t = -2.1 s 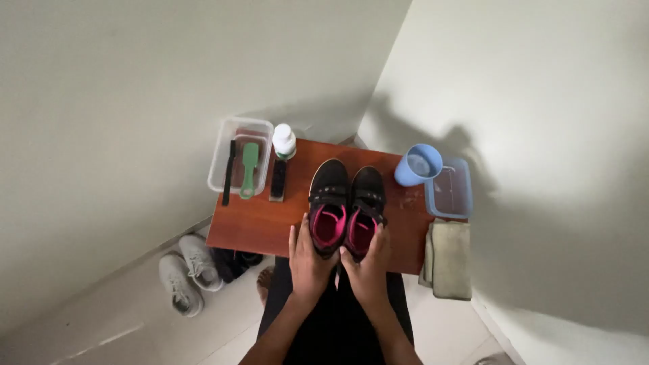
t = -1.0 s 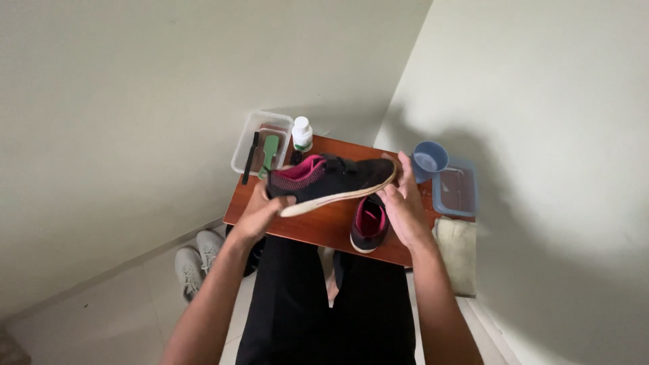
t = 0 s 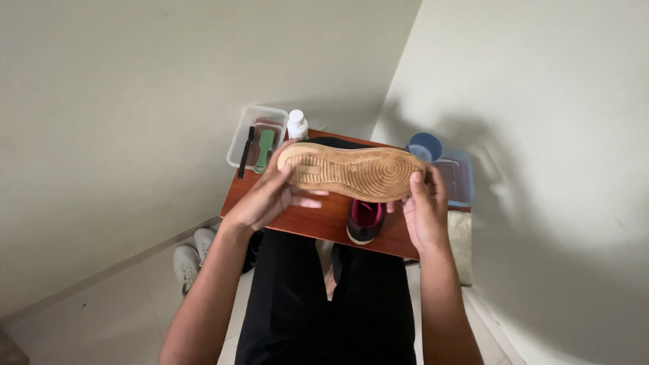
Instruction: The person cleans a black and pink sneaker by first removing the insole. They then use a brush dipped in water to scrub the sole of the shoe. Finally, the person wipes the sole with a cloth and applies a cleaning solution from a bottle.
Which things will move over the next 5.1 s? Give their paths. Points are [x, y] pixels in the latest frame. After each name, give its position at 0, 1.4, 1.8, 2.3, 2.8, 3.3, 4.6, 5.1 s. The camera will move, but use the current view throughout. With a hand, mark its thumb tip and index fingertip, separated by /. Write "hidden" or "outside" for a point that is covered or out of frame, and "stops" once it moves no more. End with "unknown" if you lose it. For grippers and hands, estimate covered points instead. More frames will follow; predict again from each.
black and pink sneaker: [351, 169] [331, 171] [337, 175] [335, 172] [349, 207] [358, 211] [235, 227] [241, 203]
left hand: [288, 163]/[297, 135] [321, 196]/[290, 158] [307, 202]/[304, 155] [287, 164]/[326, 142] [330, 168]/[365, 178] [311, 179]/[348, 194] [218, 260]/[198, 227] [213, 219]/[204, 185]
right hand: [416, 172]/[412, 160] [400, 182]/[412, 153] [411, 196]/[401, 160] [364, 237]/[391, 195] [414, 183]/[394, 144] [416, 192]/[398, 157] [273, 219]/[291, 202] [276, 216]/[296, 207]

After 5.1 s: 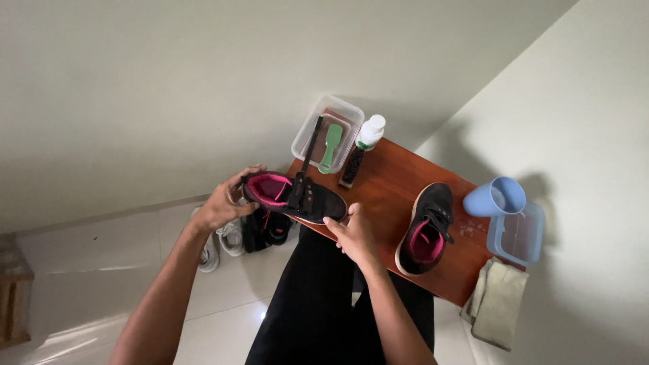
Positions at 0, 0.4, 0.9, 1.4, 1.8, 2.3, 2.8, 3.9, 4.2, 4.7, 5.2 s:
black and pink sneaker: [295, 197] [300, 191] [309, 193] stops
black and pink sneaker: [425, 228] [425, 228] [425, 228] [425, 228] [443, 231] [441, 225] [425, 229] [418, 231] [418, 234] stops
left hand: [265, 208]/[263, 169] [267, 197]/[258, 168] [273, 198]/[268, 167] [310, 205]/[289, 179] [435, 273]/[437, 230] [436, 273]/[431, 230] [407, 259]/[399, 243] [406, 242]/[414, 219] [410, 248]/[420, 210] [402, 252]/[420, 206] [415, 263]/[422, 209]
right hand: [326, 219]/[347, 214] [330, 218]/[350, 217] [337, 221]/[356, 220] [376, 245]/[389, 237] [449, 253]/[455, 247] [446, 240]/[447, 229] [440, 235]/[435, 230] [430, 235]/[434, 218] [424, 256]/[430, 222] [440, 231]/[437, 227] [437, 192]/[435, 194]

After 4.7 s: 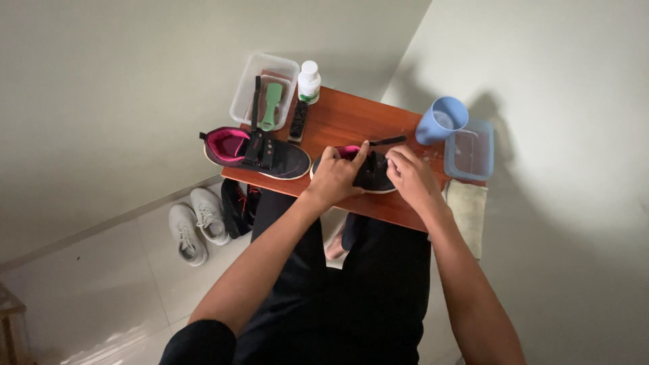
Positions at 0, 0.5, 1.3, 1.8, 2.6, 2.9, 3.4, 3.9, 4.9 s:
black and pink sneaker: [367, 169] [366, 175] [363, 178] [363, 184] [363, 185] [363, 184] [367, 184] [362, 183] [362, 185]
left hand: [360, 193]/[366, 144] [369, 198]/[366, 145] [357, 160]/[349, 159] [352, 166]/[345, 166] [354, 169]/[347, 167] [351, 166]/[348, 163] [365, 167]/[366, 160] [360, 160]/[359, 160] [363, 165]/[355, 162]
right hand: [389, 163]/[386, 160] [384, 129]/[383, 131] [368, 168]/[371, 164] [369, 186]/[373, 187] [376, 167]/[377, 170] [385, 184]/[390, 170] [440, 163]/[390, 158] [387, 160]/[393, 163] [380, 176]/[385, 168]

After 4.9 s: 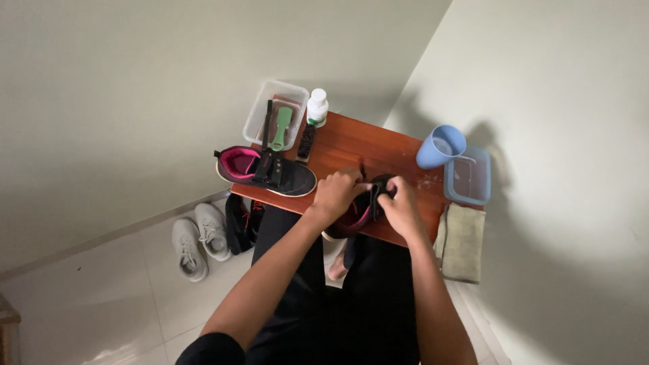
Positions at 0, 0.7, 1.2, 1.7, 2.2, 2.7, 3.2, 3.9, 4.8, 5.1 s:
black and pink sneaker: [365, 206] [365, 207] [364, 206] [365, 204] [365, 197] [368, 195] [362, 196] stops
left hand: [367, 186]/[360, 184] [365, 189]/[363, 174] [364, 185]/[364, 176] [365, 178]/[363, 180] [360, 187]/[358, 173] [365, 199]/[360, 182] [346, 190]/[345, 181] [356, 201]/[353, 179] [359, 231]/[351, 216] [358, 226]/[348, 213]
right hand: [383, 197]/[388, 190] [384, 194]/[387, 191] [379, 183]/[382, 182] [380, 195]/[384, 189] [391, 185]/[403, 176] [385, 203]/[387, 196] [437, 195]/[440, 190] [387, 197]/[395, 188] [385, 182]/[380, 171] [417, 220]/[413, 201]

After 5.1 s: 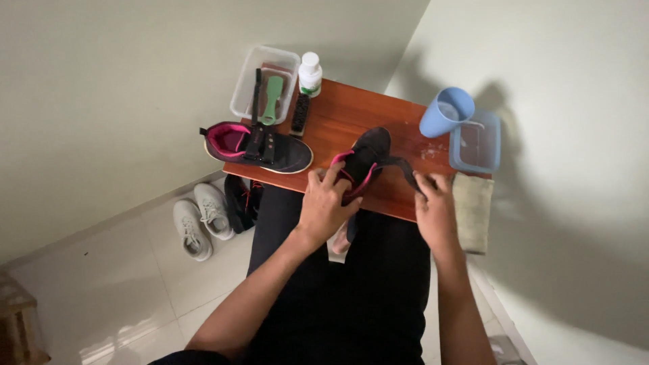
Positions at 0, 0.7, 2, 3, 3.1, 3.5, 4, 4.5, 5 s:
black and pink sneaker: [361, 165] [364, 162] [366, 166] [385, 167] stops
left hand: [358, 202]/[347, 190] [375, 171]/[374, 159] [369, 209]/[357, 169] [344, 176]/[355, 159] [348, 182]/[359, 155] [337, 172]/[344, 132] [296, 147]/[293, 111] [282, 136]/[276, 107] [287, 135]/[283, 116]
right hand: [420, 193]/[415, 173] [373, 189]/[380, 166] [385, 167]/[389, 142] [407, 198]/[416, 176] [408, 195]/[418, 174] [379, 148]/[386, 124] [310, 124]/[313, 102] [295, 121]/[307, 106] [293, 129]/[312, 125]

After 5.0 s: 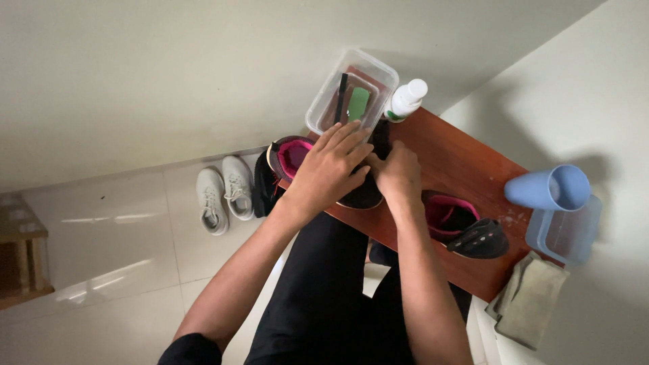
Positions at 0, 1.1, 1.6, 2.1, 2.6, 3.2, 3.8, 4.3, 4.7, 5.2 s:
wooden brush with black bristles: [379, 141] [417, 182] [486, 191] [566, 228] [610, 258] [605, 253] [617, 243] [581, 227] [554, 210] [552, 213]
left hand: [367, 170]/[369, 149] [412, 205]/[416, 163] [468, 204]/[472, 162] [558, 243]/[569, 201] [604, 270]/[616, 233] [605, 252]/[590, 222] [632, 275]/[585, 225] [597, 267]/[579, 228] [555, 261]/[565, 244] [528, 254]/[540, 253]
right hand: [368, 155]/[388, 154] [438, 199]/[441, 175] [523, 218]/[538, 185] [581, 258]/[618, 227] [625, 287]/outside [643, 278]/outside [628, 244]/outside [584, 219]/[603, 215] [546, 213]/[566, 204] [542, 210]/[558, 200]

